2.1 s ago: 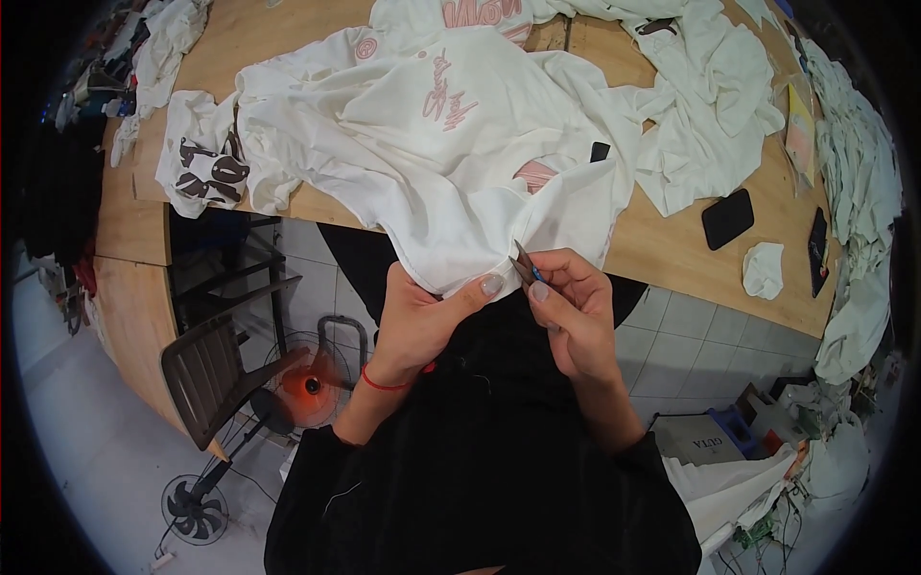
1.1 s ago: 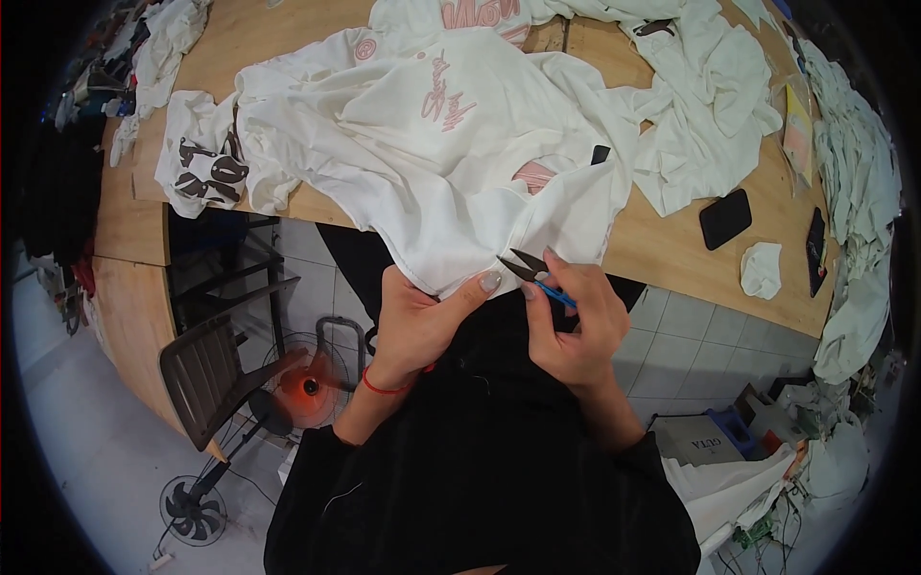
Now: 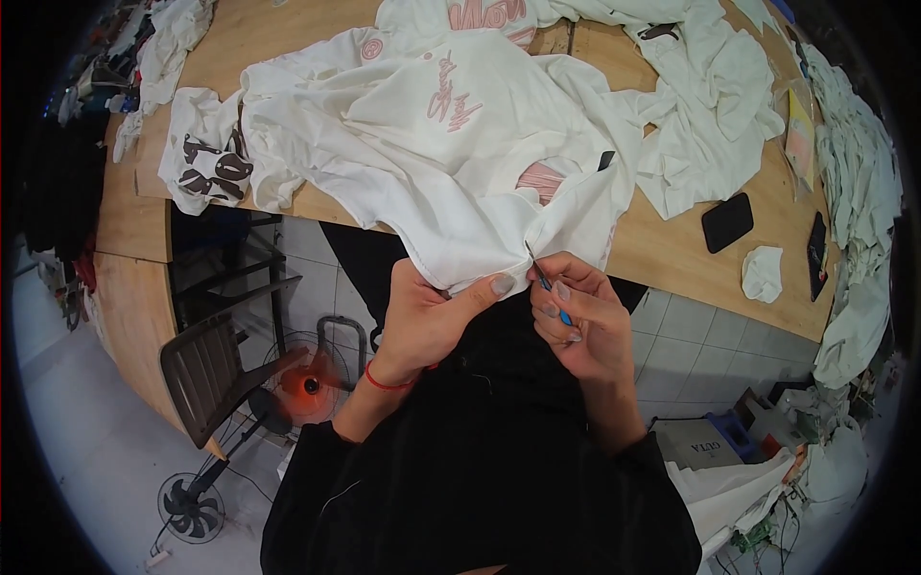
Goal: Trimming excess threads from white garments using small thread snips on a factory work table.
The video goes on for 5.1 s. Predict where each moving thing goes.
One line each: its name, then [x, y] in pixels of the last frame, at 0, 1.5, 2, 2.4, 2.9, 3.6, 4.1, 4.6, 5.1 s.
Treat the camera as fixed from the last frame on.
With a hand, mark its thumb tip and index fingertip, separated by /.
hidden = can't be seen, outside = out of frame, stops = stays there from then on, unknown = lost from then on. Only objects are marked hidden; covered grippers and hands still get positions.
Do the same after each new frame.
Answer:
blue-handled thread snips: [548, 287] [599, 305] [551, 325] [606, 295] [550, 286] [552, 282] [548, 282] [550, 283] [542, 282]
left hand: [504, 282]/[508, 253] [495, 284]/[498, 260] [495, 279]/[501, 260] [484, 261]/[486, 238] [490, 270]/[491, 243] [488, 272]/[487, 245] [486, 273]/[488, 253] [484, 270]/[479, 237] [481, 270]/[476, 237]
right hand: [561, 289]/[539, 271] [548, 294]/[562, 264] [533, 273]/[535, 275] [558, 275]/[562, 281] [525, 298]/[550, 261] [537, 290]/[559, 260] [531, 288]/[553, 261] stops

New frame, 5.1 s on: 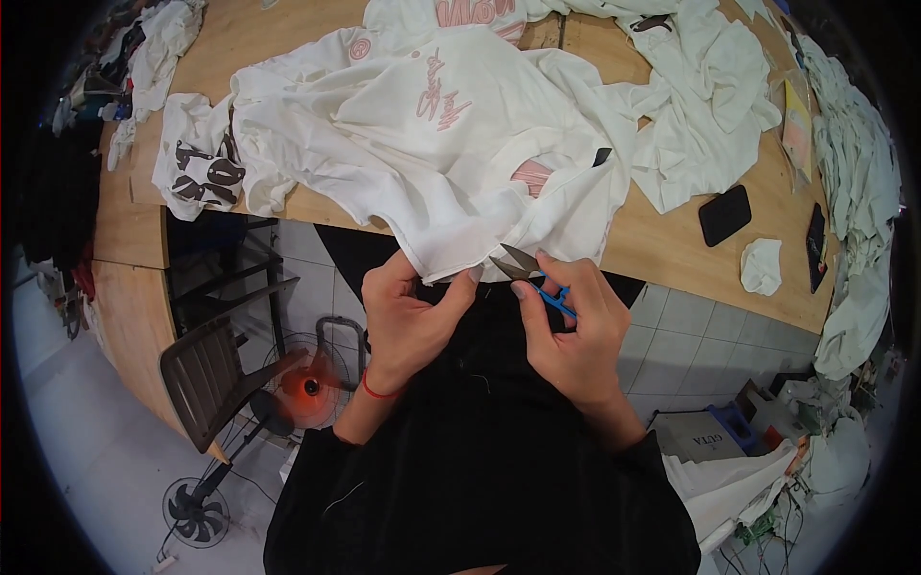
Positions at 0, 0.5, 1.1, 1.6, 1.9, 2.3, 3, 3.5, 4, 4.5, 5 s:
blue-handled thread snips: [535, 280] [536, 271] [547, 281] [548, 281] [545, 281] [541, 279] [531, 308] [618, 315] [547, 305] [597, 281] [548, 285]
right hand: [523, 284]/[541, 262] [524, 283]/[533, 255] [527, 283]/[545, 258] [529, 283]/[547, 260] [528, 283]/[546, 261] [523, 282]/[541, 260] [520, 264]/[523, 255] [580, 280]/[574, 289] [520, 263]/[521, 249] [569, 261]/[568, 260] [520, 291]/[555, 272]

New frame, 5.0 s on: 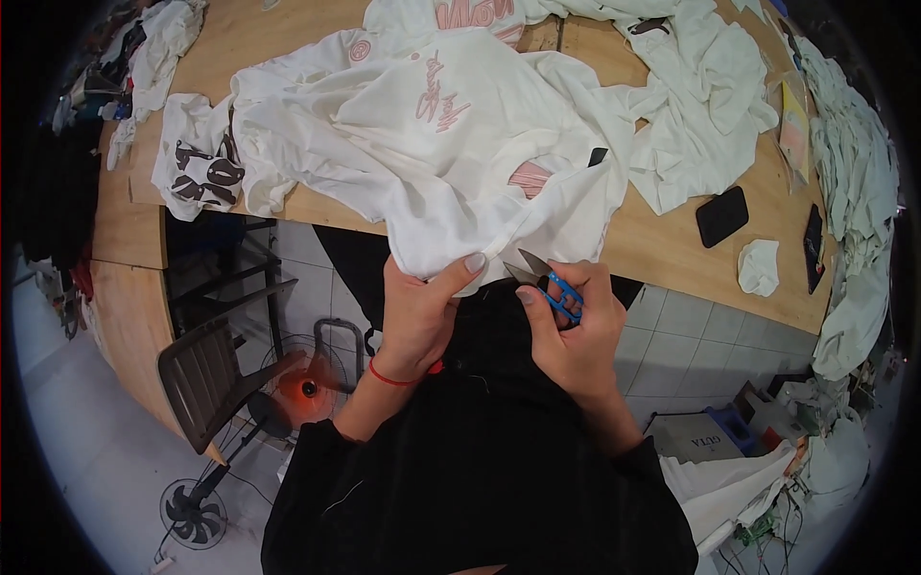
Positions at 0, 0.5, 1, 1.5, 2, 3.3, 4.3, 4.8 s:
blue-handled thread snips: [547, 285] [533, 290] [568, 274] [604, 295] [567, 286] [538, 309] [521, 319] [540, 300]
left hand: [478, 258]/[460, 210] [476, 272]/[459, 223] [476, 263]/[471, 226] [472, 262]/[468, 231] [497, 283]/[493, 262] [482, 283]/[476, 253] stops
right hand: [519, 291]/[554, 272] [508, 296]/[541, 278] [542, 277]/[571, 260] [560, 265]/[565, 271] [520, 269]/[521, 268] [534, 308]/[546, 303] [520, 308]/[534, 311] [541, 289]/[548, 283]

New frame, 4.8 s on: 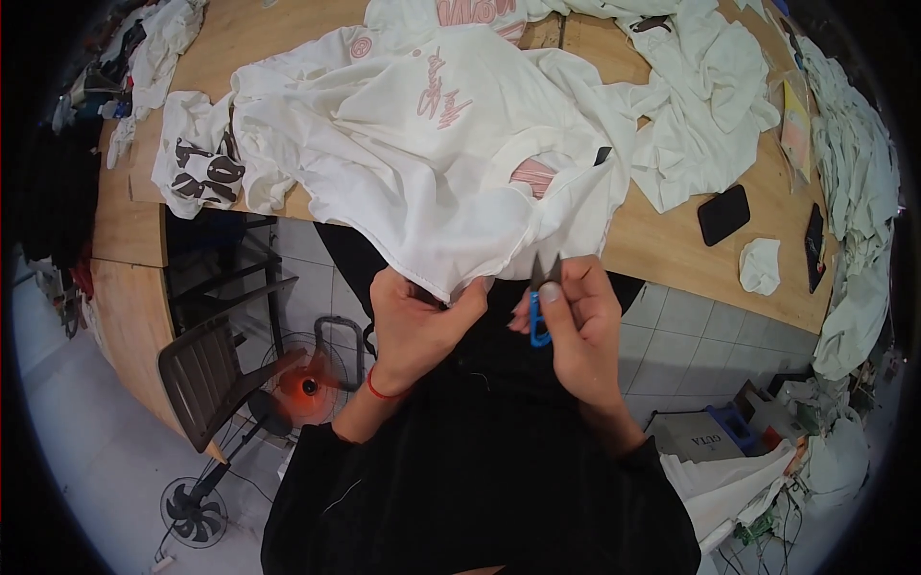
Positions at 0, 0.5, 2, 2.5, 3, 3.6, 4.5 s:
blue-handled thread snips: [541, 298] [536, 308] [564, 279] [562, 267] [549, 258] [536, 263] [549, 279]
left hand: [485, 277]/[480, 252] [487, 279]/[473, 249] [486, 281]/[467, 229] [489, 273]/[472, 224] [477, 265]/[459, 223] stops
right hand: [542, 287]/[549, 281] [534, 271]/[531, 259] [528, 260]/[522, 252] [541, 268]/[552, 234] [529, 276]/[531, 240] [528, 276]/[529, 248] [526, 284]/[537, 246]

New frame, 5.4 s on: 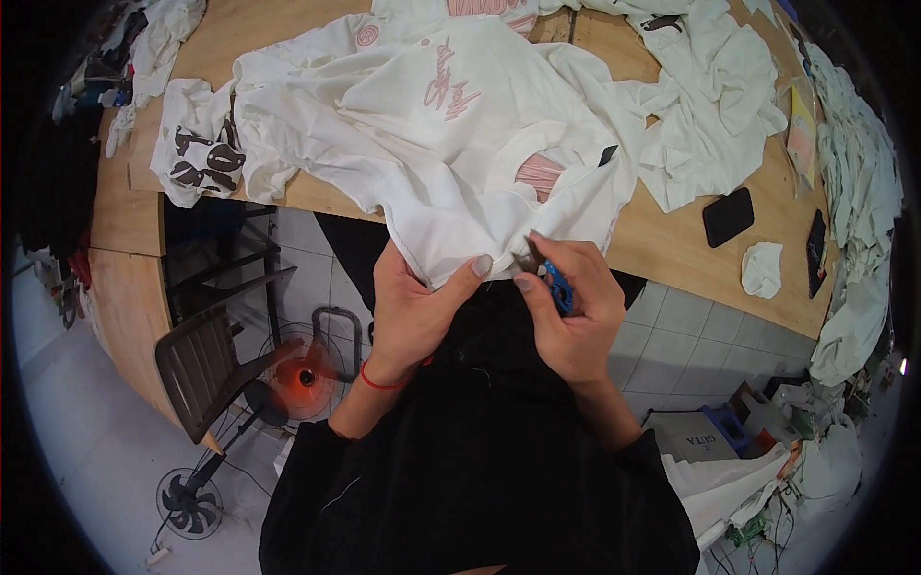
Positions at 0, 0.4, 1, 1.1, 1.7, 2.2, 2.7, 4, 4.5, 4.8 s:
blue-handled thread snips: [548, 275] [539, 277] [534, 277] [541, 275] [536, 276] [531, 274] [532, 272] [569, 279] [543, 293] [559, 280]
right hand: [520, 277]/[535, 239] [523, 283]/[534, 246] [518, 282]/[531, 243] [521, 280]/[534, 241] [522, 282]/[535, 243] [524, 278]/[533, 244] [510, 283]/[523, 242] [532, 273]/[540, 271] [520, 271]/[522, 266] [515, 270]/[520, 267]

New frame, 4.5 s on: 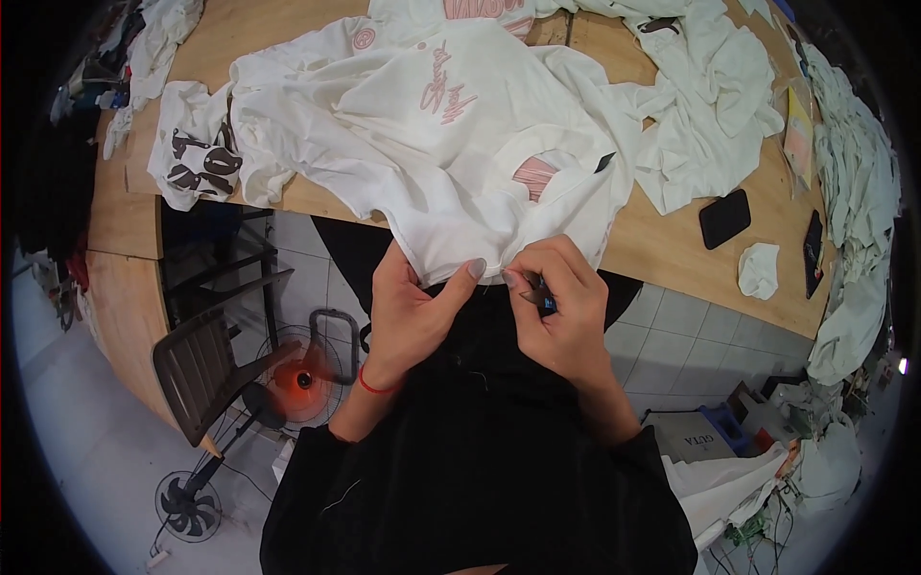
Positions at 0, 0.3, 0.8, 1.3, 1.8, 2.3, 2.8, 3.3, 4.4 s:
blue-handled thread snips: [540, 298] [556, 285] [528, 305] [546, 282] [573, 279] [527, 300] [551, 286] [557, 286] [539, 270]
left hand: [477, 262]/[460, 223] [483, 265]/[470, 229] [461, 248]/[443, 213] [477, 255]/[455, 207] [477, 256]/[474, 228] [479, 262]/[474, 231] [482, 268]/[481, 241] [488, 270]/[490, 245] [482, 243]/[477, 219]
right hand: [517, 275]/[519, 270] [512, 274]/[517, 272] [529, 279]/[523, 278] [512, 267]/[512, 247] [543, 268]/[550, 265] [517, 271]/[517, 265] [510, 267]/[519, 260] [522, 272]/[524, 273] [516, 251]/[520, 247]

